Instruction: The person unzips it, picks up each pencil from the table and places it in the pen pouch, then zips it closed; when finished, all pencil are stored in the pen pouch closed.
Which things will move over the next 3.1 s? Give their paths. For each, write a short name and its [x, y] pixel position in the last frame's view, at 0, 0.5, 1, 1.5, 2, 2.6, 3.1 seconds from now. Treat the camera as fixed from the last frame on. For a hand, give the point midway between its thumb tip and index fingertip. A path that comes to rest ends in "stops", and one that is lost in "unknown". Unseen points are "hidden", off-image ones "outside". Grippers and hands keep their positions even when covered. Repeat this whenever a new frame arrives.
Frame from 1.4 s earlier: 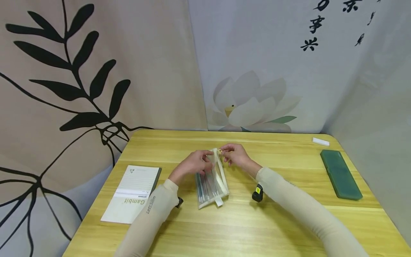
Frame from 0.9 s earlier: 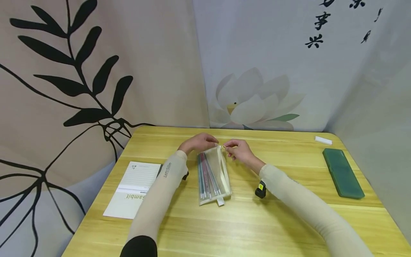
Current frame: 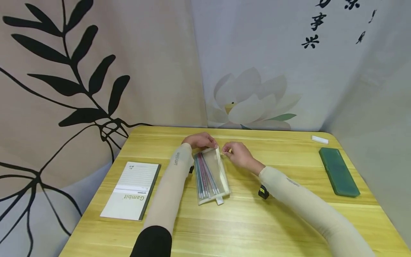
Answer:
clear mesh pen pouch with pencils inside: [211, 175] [207, 169] [207, 164] [214, 159] [218, 154] [226, 147] [228, 141]
left hand: [214, 148] [206, 142] [208, 138] [211, 133] [206, 130] stops
right hand: [220, 153] [222, 171] [225, 179] [235, 171] [242, 161] [249, 138] [249, 131]

